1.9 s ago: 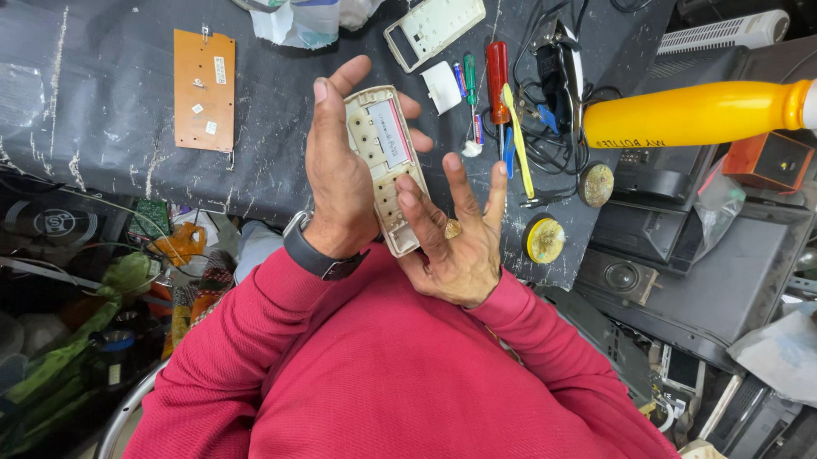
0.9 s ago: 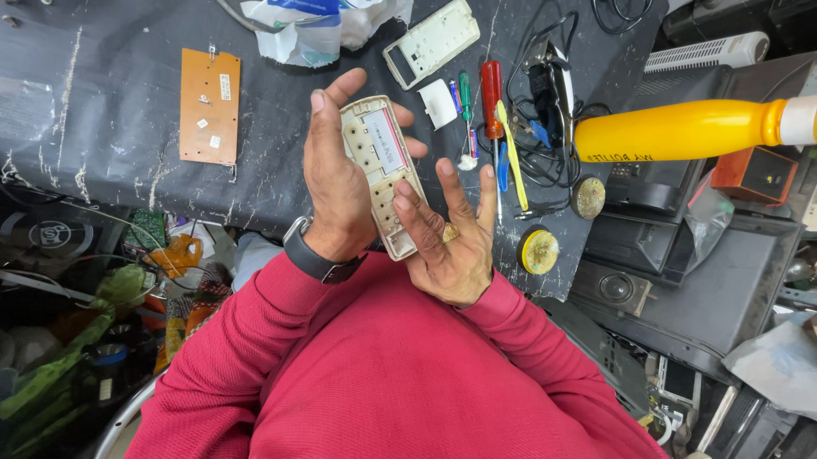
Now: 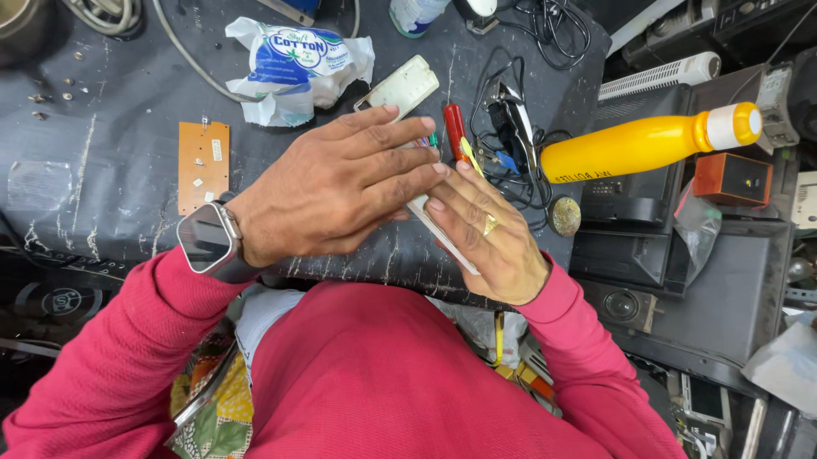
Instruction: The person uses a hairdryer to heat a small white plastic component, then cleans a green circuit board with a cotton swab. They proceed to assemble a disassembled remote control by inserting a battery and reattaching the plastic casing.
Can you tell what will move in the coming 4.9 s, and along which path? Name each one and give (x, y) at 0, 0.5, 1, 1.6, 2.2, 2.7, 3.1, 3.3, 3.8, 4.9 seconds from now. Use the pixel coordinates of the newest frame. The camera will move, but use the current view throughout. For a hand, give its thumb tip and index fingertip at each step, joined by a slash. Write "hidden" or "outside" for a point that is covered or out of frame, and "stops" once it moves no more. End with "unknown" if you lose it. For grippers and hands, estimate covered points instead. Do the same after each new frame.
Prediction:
white remote control front casing: (431, 214) (475, 190) (445, 186) (448, 186) (276, 190) (87, 217) (135, 212) (188, 203) (259, 192) (268, 193)
orange circuit board: (203, 167) (203, 167) (203, 167) (203, 167) (203, 167) (171, 153) (208, 162) (270, 159) (273, 196) (259, 181)
left hand: (404, 215)/(438, 160) (439, 190)/(438, 182) (422, 154)/(419, 173) (399, 161)/(423, 127) (197, 177)/(282, 148) outside/(55, 169) (17, 211)/(122, 166) (94, 190)/(181, 158) (206, 167)/(266, 155) (227, 173)/(271, 154)
right hand: (442, 231)/(428, 198) (514, 198)/(468, 167) (498, 176)/(447, 162) (455, 231)/(446, 173) (304, 259)/(269, 207) (171, 180)/(189, 117) (226, 160)/(228, 126) (293, 165)/(302, 140) (305, 199)/(307, 186) (275, 221)/(279, 173)

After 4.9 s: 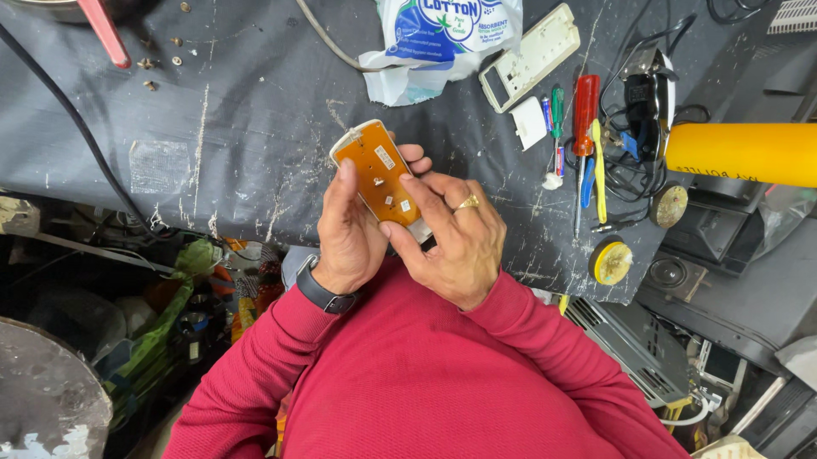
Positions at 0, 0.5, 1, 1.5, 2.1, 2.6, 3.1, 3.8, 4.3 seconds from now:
left hand: (345, 162)/(389, 134) (322, 165)/(391, 137) (315, 166)/(382, 134) (360, 162)/(373, 130) (381, 165)/(380, 130) (385, 167)/(384, 131) stops
right hand: (390, 220)/(407, 173) (396, 229)/(410, 175) (399, 233)/(433, 160) (408, 235)/(445, 169) (443, 209)/(443, 198) (449, 212)/(451, 211) (453, 213)/(458, 212) stops

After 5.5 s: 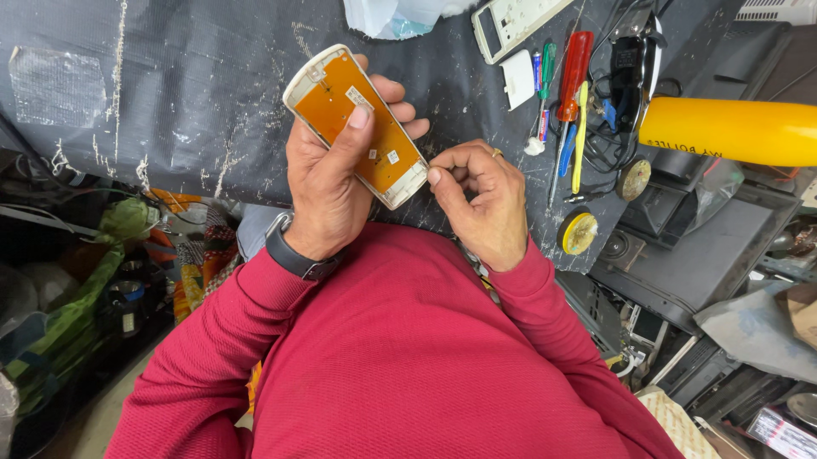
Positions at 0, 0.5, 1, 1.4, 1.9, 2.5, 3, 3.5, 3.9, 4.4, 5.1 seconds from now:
white remote control front casing: (357, 128) (353, 135) (355, 132) (364, 138) (377, 160) (417, 243) (424, 246) (424, 248) (424, 245) (426, 240) (432, 238)
orange circuit board: (356, 125) (352, 132) (355, 129) (364, 135) (382, 159) (406, 246) (415, 267) (414, 266) (415, 261) (416, 260) (429, 257)
left hand: (358, 112)/(361, 70) (349, 119)/(360, 77) (347, 113)/(355, 65) (356, 124)/(354, 64) (378, 165)/(362, 92) (433, 258)/(419, 205) (437, 245)/(418, 235) (429, 247)/(396, 244) (425, 246)/(393, 247) (413, 245)/(392, 244) (435, 247)/(409, 239)
right hand: (433, 173)/(437, 170) (434, 193)/(432, 169) (435, 193)/(435, 161) (438, 186)/(439, 161) (449, 192)/(443, 167) (444, 242)/(464, 211) (451, 234)/(454, 222) (447, 232)/(448, 227) (445, 232)/(449, 224) (449, 232)/(451, 222) (446, 237)/(464, 222)

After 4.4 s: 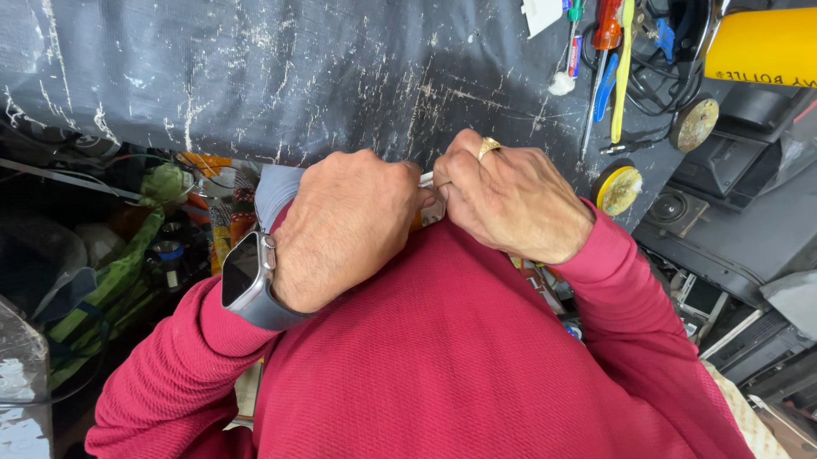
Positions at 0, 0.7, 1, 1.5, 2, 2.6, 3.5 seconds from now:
white remote control front casing: (426, 198) (431, 194) (439, 176) (440, 168) (444, 169) stops
orange circuit board: (416, 221) (427, 217) (432, 214) (432, 208) hidden hidden hidden
left hand: (411, 204)/(388, 203) (434, 205)/(403, 197) (439, 195)/(421, 162) (439, 191)/(423, 154) (438, 193)/(421, 159) (438, 198)/(420, 169) (443, 194)/(426, 164)
right hand: (453, 187)/(454, 175) (450, 193)/(469, 174) (448, 173)/(471, 173) (458, 168)/(465, 163) (453, 166)/(464, 170) (455, 172)/(461, 176) (457, 168)/(466, 169)

